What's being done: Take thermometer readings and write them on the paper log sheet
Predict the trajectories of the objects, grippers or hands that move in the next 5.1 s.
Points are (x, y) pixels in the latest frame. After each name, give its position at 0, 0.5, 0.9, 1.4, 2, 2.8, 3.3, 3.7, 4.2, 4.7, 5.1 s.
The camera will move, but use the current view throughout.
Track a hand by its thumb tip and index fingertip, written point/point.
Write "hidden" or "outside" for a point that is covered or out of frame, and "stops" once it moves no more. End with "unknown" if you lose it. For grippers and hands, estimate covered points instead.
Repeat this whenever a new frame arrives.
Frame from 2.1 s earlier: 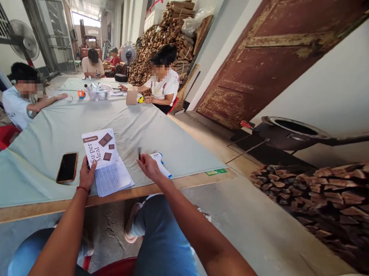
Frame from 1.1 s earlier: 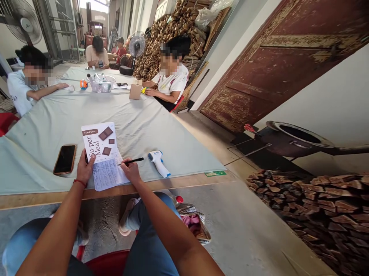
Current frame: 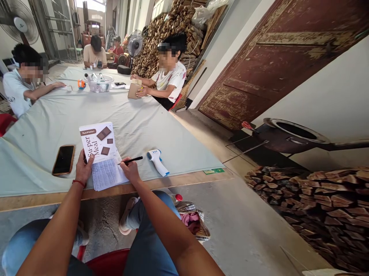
black pen: (131, 160) (130, 160) (132, 160) (134, 160) (121, 155) stops
white and blue infrared thermometer: (158, 162) (158, 162) (158, 162) (158, 162) (155, 154) (110, 157) (108, 159) (107, 160) (137, 152) (141, 150) (152, 153)
right hand: (121, 163)/(121, 164) (121, 163)/(121, 164) (123, 162)/(122, 164) (125, 161)/(122, 160) (145, 157)/(147, 149) (106, 160)/(105, 163) (104, 163)/(103, 161) (104, 164)/(102, 164) (130, 157)/(128, 159) (137, 156)/(141, 150) (138, 156)/(138, 148)

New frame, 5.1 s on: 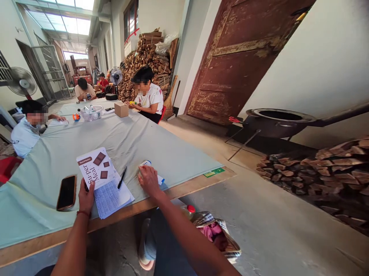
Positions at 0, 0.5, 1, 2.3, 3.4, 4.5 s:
black pen: (122, 178) (121, 182) (121, 187) (120, 183) (133, 175) (135, 180)
right hand: (139, 175)/(138, 167) (128, 181)/(125, 178) (129, 183)/(126, 182) (124, 183)/(122, 182) (125, 181)/(126, 185) (126, 184)/(128, 187)

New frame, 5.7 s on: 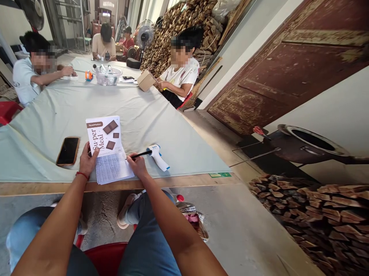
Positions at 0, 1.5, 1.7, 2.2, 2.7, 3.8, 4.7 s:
black pen: (139, 155) (143, 155) (136, 160) (131, 158) stops
white and blue infrared thermometer: (158, 156) (158, 156) (158, 156) (154, 152) (117, 141) (113, 138) (140, 159)
right hand: (127, 157)/(128, 160) (130, 155)/(129, 157) (134, 155)/(129, 151) (151, 157)/(156, 152) (114, 145)/(117, 151) (109, 142)/(110, 146) (133, 165)/(129, 159)

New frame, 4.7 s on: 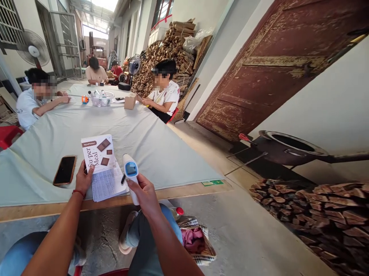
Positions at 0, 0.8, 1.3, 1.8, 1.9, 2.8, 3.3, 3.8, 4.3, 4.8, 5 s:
black pen: (123, 179) (126, 175) (131, 161) (129, 173) (128, 173) (127, 173) (127, 173) (128, 173) (129, 173) (128, 173) (131, 173)
white and blue infrared thermometer: (131, 173) (155, 173) stops
right hand: (126, 180)/(123, 174) (133, 170)/(128, 165) (131, 170)/(132, 170) (120, 175)/(120, 176) (119, 176)/(120, 177) (118, 177)/(119, 178) (119, 176)/(119, 178) (119, 176)/(119, 178) (119, 176)/(120, 177) (119, 176)/(120, 178) (122, 173)/(122, 174)

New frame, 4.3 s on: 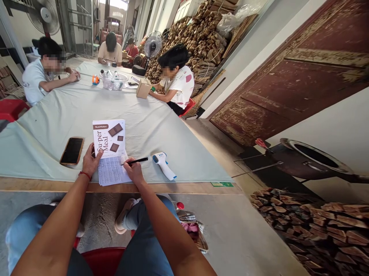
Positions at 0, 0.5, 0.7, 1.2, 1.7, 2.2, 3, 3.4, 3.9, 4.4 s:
white and blue infrared thermometer: (164, 165) (164, 165) (164, 165) (164, 165) (142, 158) (118, 154) (119, 153) (158, 155) (154, 157) (159, 165)
right hand: (125, 163)/(126, 164) (125, 163)/(126, 164) (129, 160)/(128, 161) (148, 162)/(145, 154) (138, 162)/(136, 163) (113, 158)/(112, 160) (114, 158)/(112, 158) (149, 159)/(146, 159) (151, 162)/(154, 158) (138, 161)/(132, 156)

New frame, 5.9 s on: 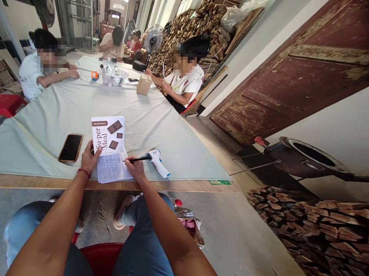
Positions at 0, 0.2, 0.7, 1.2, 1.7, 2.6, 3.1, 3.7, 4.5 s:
black pen: (138, 159) (136, 160) (136, 160) (137, 160) (136, 160) (138, 160) (137, 160) (138, 160) (132, 167)
right hand: (126, 160)/(125, 161) (125, 161)/(125, 162) (126, 161)/(125, 162) (126, 161)/(125, 162) (126, 161)/(125, 162) (127, 160)/(126, 161) (127, 161)/(126, 162) (128, 160)/(127, 161) (137, 160)/(132, 155)

